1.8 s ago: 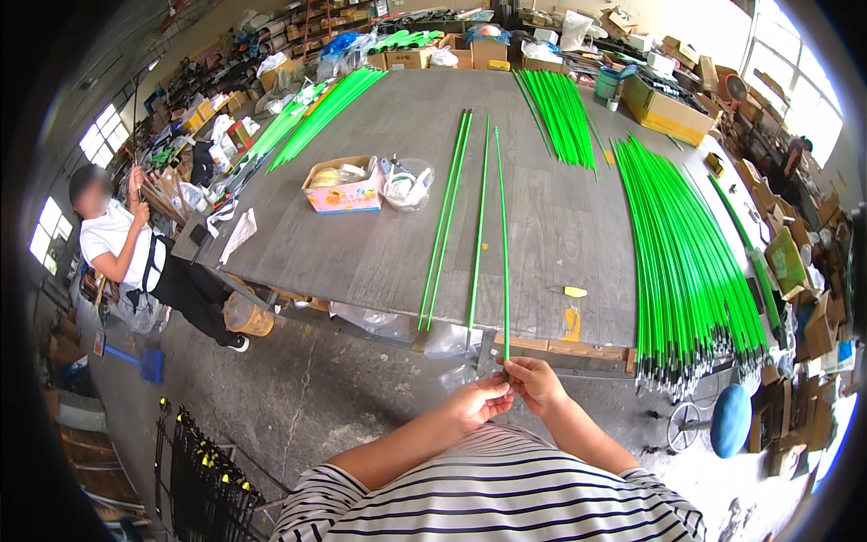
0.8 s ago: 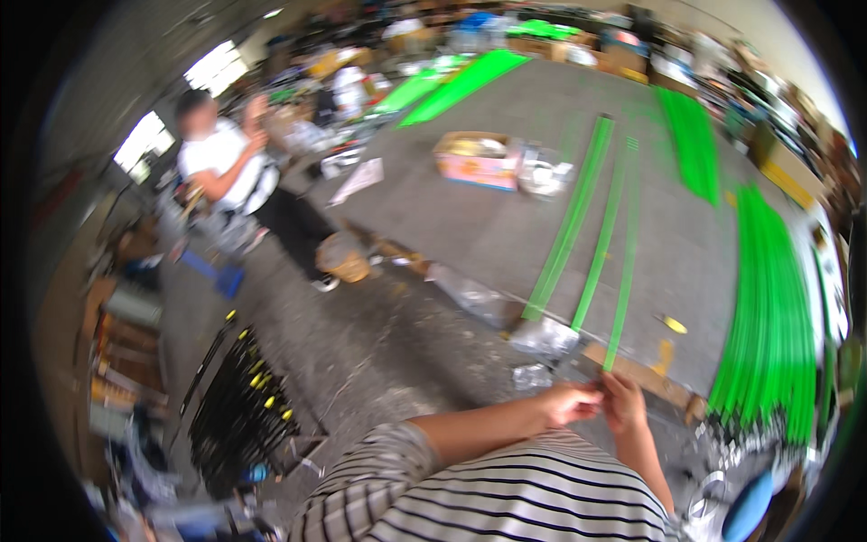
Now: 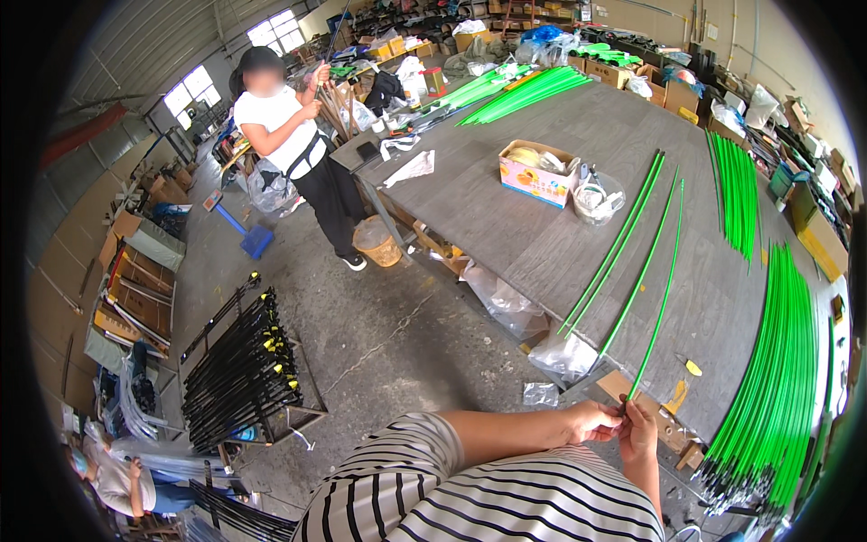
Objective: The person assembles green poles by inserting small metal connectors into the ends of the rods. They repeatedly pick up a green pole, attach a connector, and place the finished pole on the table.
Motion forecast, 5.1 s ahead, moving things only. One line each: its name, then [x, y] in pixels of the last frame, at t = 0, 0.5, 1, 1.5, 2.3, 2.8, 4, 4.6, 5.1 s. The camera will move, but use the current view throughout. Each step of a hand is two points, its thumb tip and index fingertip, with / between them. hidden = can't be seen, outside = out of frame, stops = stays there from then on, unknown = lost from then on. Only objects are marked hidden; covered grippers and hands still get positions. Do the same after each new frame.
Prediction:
right hand: [632, 402]/[623, 399] [632, 402]/[623, 399] [632, 403]/[623, 400] [631, 405]/[623, 402] [630, 406]/[622, 403] [630, 406]/[622, 403] [629, 409]/[621, 407] [633, 418]/[623, 417] [632, 423]/[620, 431]

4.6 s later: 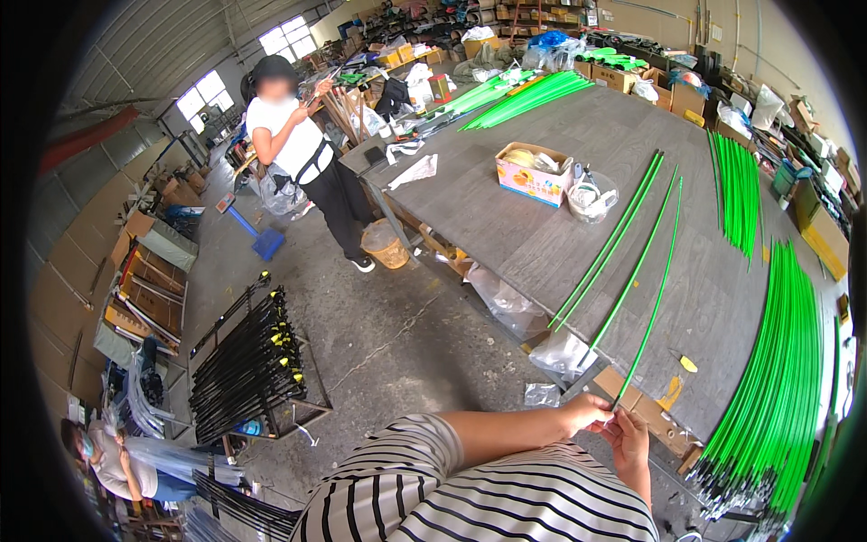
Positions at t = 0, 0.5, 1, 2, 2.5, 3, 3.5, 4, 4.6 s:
green pole with black end: [662, 289] [665, 292] [661, 290] [661, 303] [666, 301] [667, 302] [654, 322] stops
small metal connector: hidden hidden hidden hidden hidden hidden [591, 423] [591, 429] [570, 447]
left hand: [612, 414]/[616, 414] [616, 413]/[618, 413] [607, 409]/[609, 416] [588, 418]/[593, 418] [589, 419]/[594, 418] [592, 413]/[597, 417] [593, 416]/[594, 420] [595, 419]/[595, 423] [585, 411]/[590, 406]
right hand: [622, 412]/[613, 411] [621, 417]/[609, 425] [608, 419]/[593, 420] [589, 429]/[576, 427] [589, 426]/[579, 425] [594, 421]/[584, 419] [592, 425]/[581, 424] [590, 432]/[580, 431] [576, 450]/[567, 450]

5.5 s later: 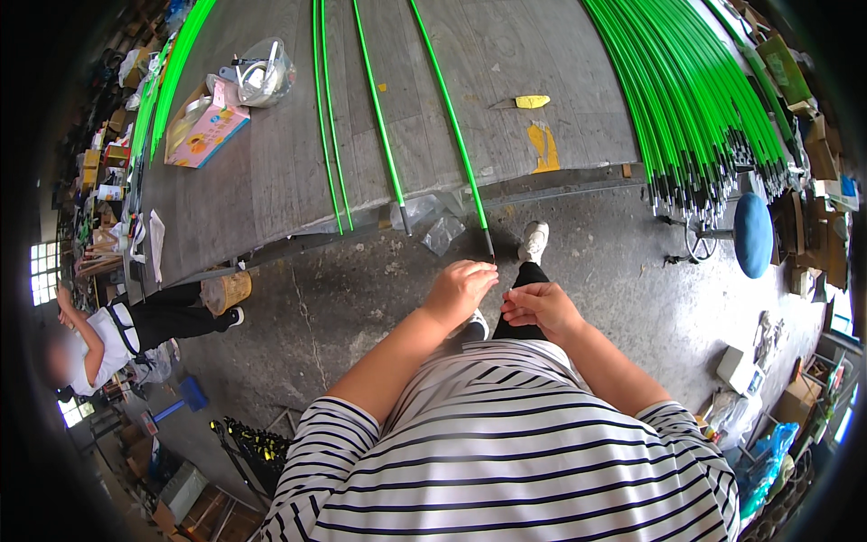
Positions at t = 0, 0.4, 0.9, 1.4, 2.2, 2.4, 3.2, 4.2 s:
small metal connector: [507, 294] [505, 288] [501, 281] [500, 274] [504, 276] [510, 266] [506, 261] [500, 275]
left hand: [494, 283]/[495, 276] [496, 278]/[493, 268] [492, 277]/[483, 261] [490, 271]/[485, 265] [491, 260]/[493, 263] [490, 260]/[493, 263] [496, 275]/[489, 256] [498, 258]/[509, 264]
right hand: [514, 294]/[507, 299] [514, 287]/[506, 292] [511, 281]/[504, 287] [509, 275]/[503, 282] [512, 276]/[506, 283] [518, 267]/[511, 274] [512, 259]/[507, 265] [505, 277]/[498, 285]

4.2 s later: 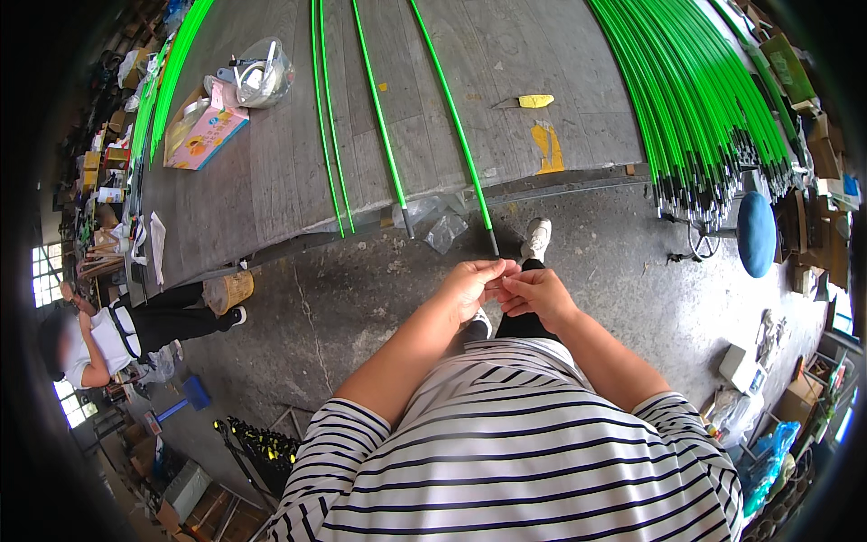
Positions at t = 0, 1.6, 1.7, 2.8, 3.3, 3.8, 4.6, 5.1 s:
left hand: [502, 260]/[512, 266] [495, 260]/[505, 263] [494, 261]/[505, 263] [494, 261]/[503, 263] [492, 263]/[502, 263] [493, 261]/[501, 262] [486, 253]/[498, 252] [486, 245]/[495, 243]
right hand: [509, 279]/[502, 287] [507, 275]/[495, 284] [507, 273]/[495, 283] [504, 271]/[496, 277] [507, 270]/[499, 273] [506, 270]/[495, 276] [505, 278]/[493, 285] [501, 269]/[488, 276]

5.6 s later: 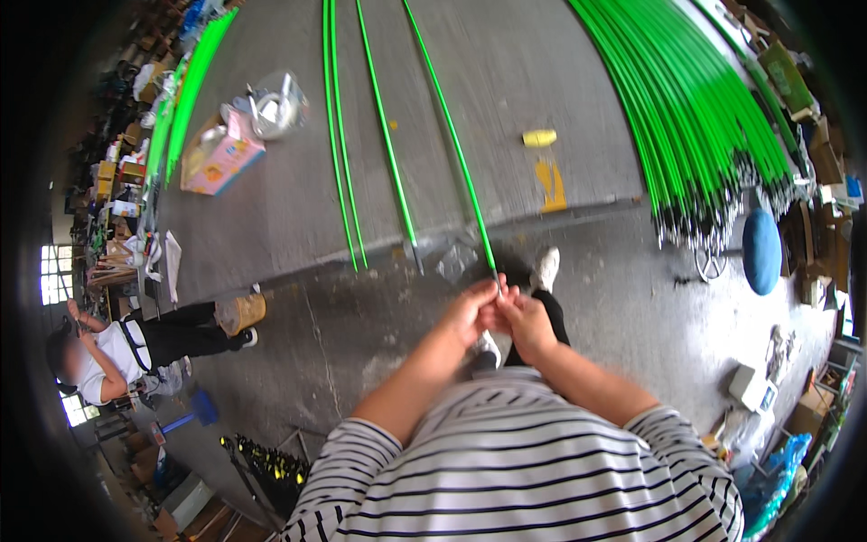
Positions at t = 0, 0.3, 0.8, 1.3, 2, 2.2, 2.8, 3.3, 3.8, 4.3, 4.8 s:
green pole with black end: [454, 137] [445, 114] [444, 111] [444, 117] [448, 131] [448, 130] [534, 176] [597, 231] [547, 121] [431, 161] [423, 177]
left hand: [493, 285]/[501, 282] [490, 285]/[499, 282] [492, 285]/[500, 281] [491, 281]/[499, 281] [491, 282]/[498, 280] [491, 282]/[498, 281] [426, 346]/[430, 331] [359, 424]/[351, 415] [350, 400]/[343, 395] [295, 468]/[301, 465] [334, 482]/[340, 476]
right hand: [502, 298]/[493, 304] [502, 295]/[490, 306] [504, 292]/[488, 305] [501, 295]/[488, 301] [502, 294]/[488, 303] [502, 292]/[487, 301] [420, 314]/[429, 313] [388, 391]/[390, 381] [356, 380]/[359, 373] [419, 171]/[409, 180] [436, 135]/[421, 143]

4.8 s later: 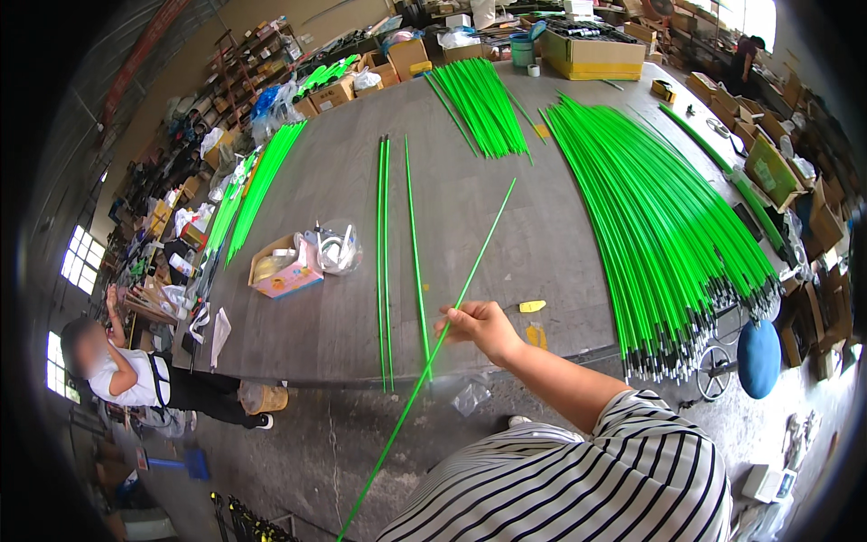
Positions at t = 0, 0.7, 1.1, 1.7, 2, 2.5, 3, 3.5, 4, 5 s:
green pole with black end: [443, 333] [418, 295] [437, 284] [461, 285] [462, 277] [463, 278] [468, 293] stops
left hand: outside [392, 496]/[399, 493] [453, 425]/[459, 424] [489, 395]/[496, 394] [496, 394]/[501, 397] [494, 394]/[501, 399] [499, 408]/[505, 409] [498, 402]/[504, 405] [500, 398]/[504, 401] [496, 419]/[499, 409]
right hand: [451, 312]/[443, 313] [408, 357]/[405, 358] [448, 360]/[445, 365] [500, 400]/[491, 406] [503, 401]/[496, 409] [504, 409]/[497, 415] [506, 413]/[499, 418] [507, 421]/[502, 421] [515, 435]/[511, 436] [519, 439]/[516, 442]

